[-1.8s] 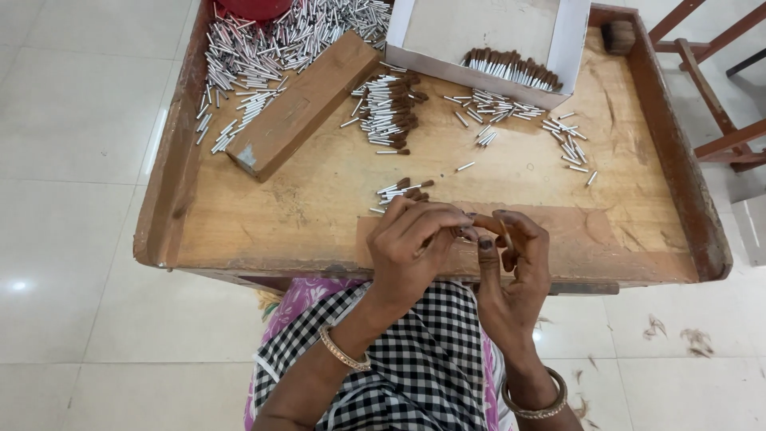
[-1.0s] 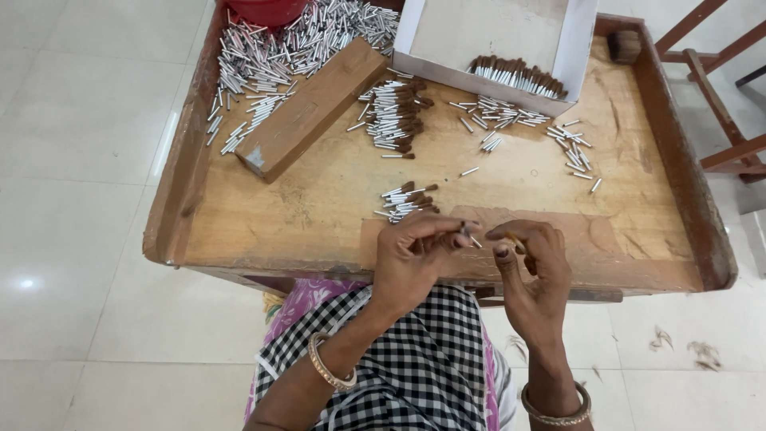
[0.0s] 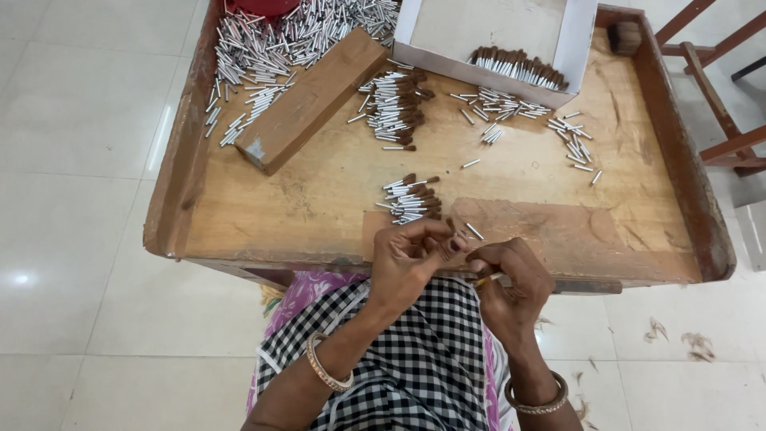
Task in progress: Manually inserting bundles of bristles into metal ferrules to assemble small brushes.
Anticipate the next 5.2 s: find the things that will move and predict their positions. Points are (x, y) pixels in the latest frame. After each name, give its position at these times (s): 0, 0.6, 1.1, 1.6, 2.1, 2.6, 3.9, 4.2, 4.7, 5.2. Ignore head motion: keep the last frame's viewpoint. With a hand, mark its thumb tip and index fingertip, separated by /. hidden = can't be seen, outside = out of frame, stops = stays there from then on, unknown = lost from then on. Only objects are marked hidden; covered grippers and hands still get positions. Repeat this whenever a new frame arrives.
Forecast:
thin yellow-tipped stick tool: (493, 278) (531, 266) (537, 254) (529, 249) (504, 228) (507, 263) (530, 257) (505, 235) (469, 204) (486, 235)
metal ferrule with brown bristles: (456, 233) (473, 255) (468, 247) (467, 238) (419, 215) hidden hidden hidden hidden hidden
metal ferrule with brown bristles: (474, 231) (474, 231) (474, 231) (474, 231) (474, 231) (479, 244) (466, 240) (450, 225) hidden hidden
metal ferrule with brown bristles: hidden hidden hidden hidden hidden hidden hidden hidden (457, 209) (435, 216)
left hand: (460, 244)/(459, 239) (468, 258)/(472, 251) (464, 254)/(468, 250) (452, 250)/(463, 245) (408, 216)/(422, 202) (462, 245)/(472, 236) (464, 257)/(472, 244) (449, 239)/(457, 232) (440, 216)/(450, 195) (450, 225)/(448, 216)
right hand: (476, 253)/(480, 258) (484, 243)/(478, 246) (474, 247)/(470, 241) (480, 243)/(473, 234) (492, 239)/(503, 224) (501, 248)/(492, 243) (496, 242)/(485, 232) (468, 238)/(470, 242) (489, 198)/(477, 189) (505, 240)/(491, 231)

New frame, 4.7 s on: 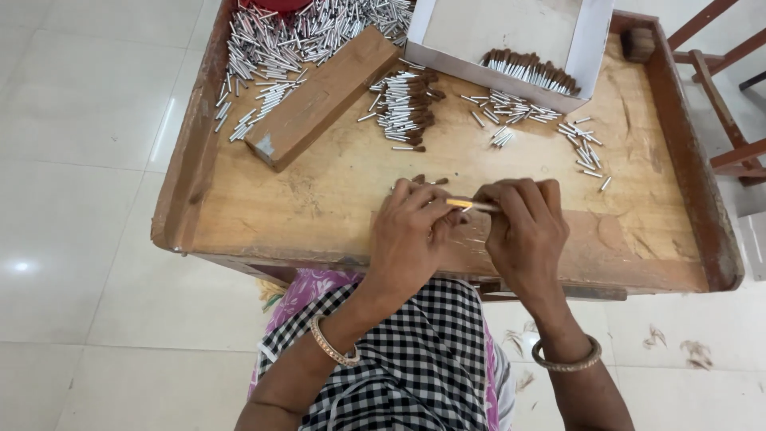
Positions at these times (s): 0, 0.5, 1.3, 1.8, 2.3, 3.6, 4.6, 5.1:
thin yellow-tipped stick tool: (476, 206) (492, 238) (558, 257) (562, 248) (566, 237) (507, 156) (517, 245) (504, 251)
metal ferrule with brown bristles: (464, 211) (442, 217) (477, 248) (466, 236) (469, 232) hidden hidden hidden
left hand: (447, 217)/(458, 197) (457, 226)/(455, 217) (461, 257)/(478, 244) (468, 247)/(475, 242) (459, 244)/(472, 228) (415, 197)/(424, 181) (467, 225)/(467, 219) (476, 236)/(475, 233)
right hand: (496, 201)/(485, 191) (511, 243)/(498, 234) (485, 243)/(483, 242) (486, 252)/(480, 238) (509, 234)/(501, 216) (500, 174)/(510, 172) (527, 250)/(515, 239) (518, 254)/(504, 242)

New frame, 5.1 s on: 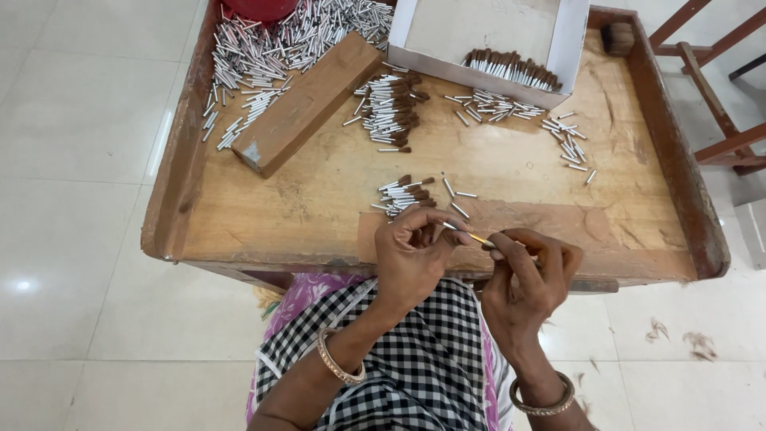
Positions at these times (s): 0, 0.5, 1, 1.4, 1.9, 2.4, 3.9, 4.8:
thin yellow-tipped stick tool: (493, 245) (546, 254) (514, 230) (495, 216) (511, 246) (485, 246) (506, 228) hidden
metal ferrule with brown bristles: (452, 227) (471, 244) (450, 228) (417, 211) hidden hidden hidden hidden
metal ferrule with brown bristles: (460, 211) (460, 211) (460, 211) (460, 211) (467, 235) (450, 231) hidden hidden
metal ferrule with brown bristles: (467, 195) (467, 195) (467, 195) (467, 195) (467, 195) (467, 195) (471, 233) (465, 235)
left hand: (465, 233)/(464, 229) (457, 251)/(467, 244) (453, 243)/(460, 240) (404, 217)/(419, 199) (459, 228)/(461, 226) (452, 231)/(454, 225) (450, 228)/(457, 225) (458, 245)/(461, 228)
right hand: (507, 249)/(492, 237) (483, 246)/(482, 226) (485, 242)/(478, 221) (497, 218)/(492, 216) (491, 238)/(496, 221) (503, 249)/(489, 239) (480, 232)/(478, 222) (489, 241)/(491, 230)

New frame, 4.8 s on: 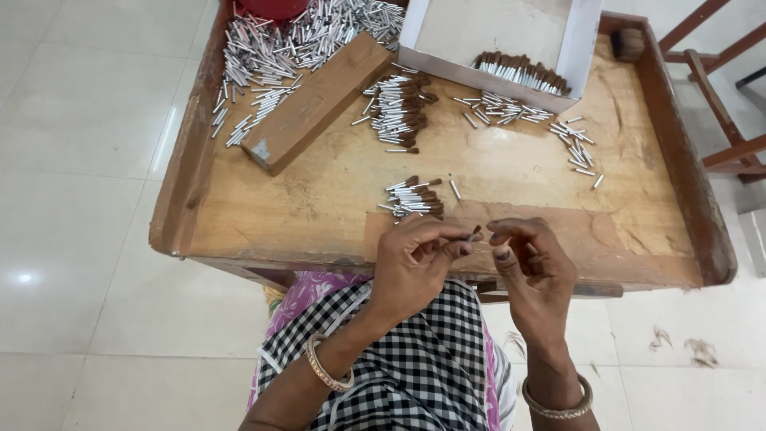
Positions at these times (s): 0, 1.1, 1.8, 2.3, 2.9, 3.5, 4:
thin yellow-tipped stick tool: hidden (478, 188) (485, 240) (536, 258) (549, 205) (558, 170) (520, 242)
metal ferrule with brown bristles: (455, 188) hidden (435, 220) (466, 241) (462, 242) (423, 197) hidden
left hand: (465, 245)/(469, 229) (439, 215)/(437, 195) (447, 226)/(444, 220) (461, 249)/(466, 239) (464, 251)/(468, 251) (413, 201)/(420, 189) (472, 225)/(489, 209)
right hand: (497, 242)/(498, 232) (472, 204)/(471, 198) (498, 245)/(484, 236) (479, 241)/(476, 231) (467, 251)/(474, 253) (565, 182)/(560, 171) (522, 223)/(513, 210)

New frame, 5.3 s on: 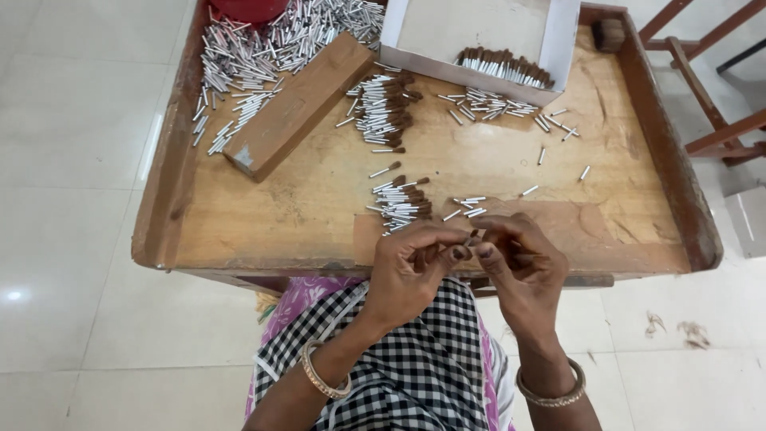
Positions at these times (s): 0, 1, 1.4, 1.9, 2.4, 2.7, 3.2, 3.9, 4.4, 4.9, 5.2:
thin yellow-tipped stick tool: hidden (483, 205) (516, 229) (498, 239) (481, 245) (534, 268) (513, 254) (488, 237) (490, 247) (545, 261) (541, 259)
metal ferrule with brown bristles: (472, 238) (411, 211) hidden hidden hidden hidden hidden hidden hidden hidden hidden
metal ferrule with brown bristles: hidden hidden (483, 234) (461, 234) (448, 233) (473, 244) (460, 249) hidden hidden hidden hidden
metal ferrule with brown bristles: hidden hidden hidden hidden hidden hidden hidden hidden (447, 227) (479, 246) (470, 247)
left hand: (459, 252)/(466, 239) (405, 219)/(418, 202) (483, 231)/(477, 223) (457, 230)/(456, 225) (459, 234)/(458, 226) (465, 255)/(468, 244) (461, 260)/(465, 255) (457, 244)/(462, 230) (457, 235)/(454, 230) (464, 253)/(476, 243) (450, 254)/(472, 242)
right hand: (482, 241)/(480, 227) (502, 225)/(494, 205) (497, 233)/(497, 229) (492, 247)/(492, 226) (496, 247)/(483, 238) (485, 246)/(481, 235) (474, 261)/(473, 253) (502, 236)/(493, 224) (507, 251)/(494, 242) (495, 245)/(491, 236) (490, 239)/(482, 238)

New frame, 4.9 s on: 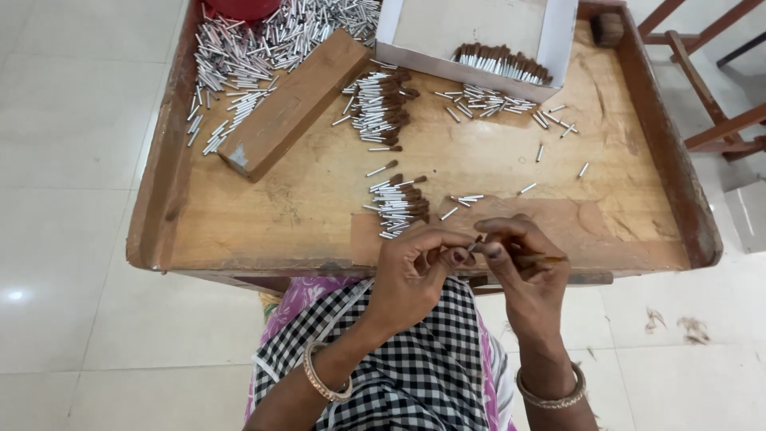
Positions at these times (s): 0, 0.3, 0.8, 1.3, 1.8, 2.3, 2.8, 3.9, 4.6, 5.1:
thin yellow-tipped stick tool: (541, 259) (537, 257) (480, 226) (479, 236) (479, 246) (499, 251) (522, 257) (487, 239) (471, 249) (541, 266)
metal ferrule with brown bristles: (474, 244) (466, 245) (414, 219) hidden hidden hidden hidden hidden hidden hidden
metal ferrule with brown bristles: (449, 213) (449, 213) (449, 213) (464, 242) (432, 230) (462, 243) (451, 237) hidden hidden hidden
metal ferrule with brown bristles: hidden hidden hidden hidden hidden hidden hidden (443, 231) (445, 237) (470, 257)
left hand: (460, 252)/(472, 241) (445, 253)/(468, 240) (411, 228)/(424, 216) (451, 235)/(455, 232) (441, 232)/(438, 226) (452, 248)/(461, 234) (459, 252)/(461, 244) (456, 238)/(454, 234) (457, 241)/(455, 234) (459, 268)/(466, 251)
right hand: (491, 243)/(487, 234) (486, 237)/(478, 236) (477, 229)/(469, 223) (474, 240)/(478, 229) (501, 255)/(484, 243) (482, 246)/(480, 235) (492, 247)/(475, 233) (497, 245)/(494, 232) (486, 254)/(474, 243) (482, 248)/(480, 252)

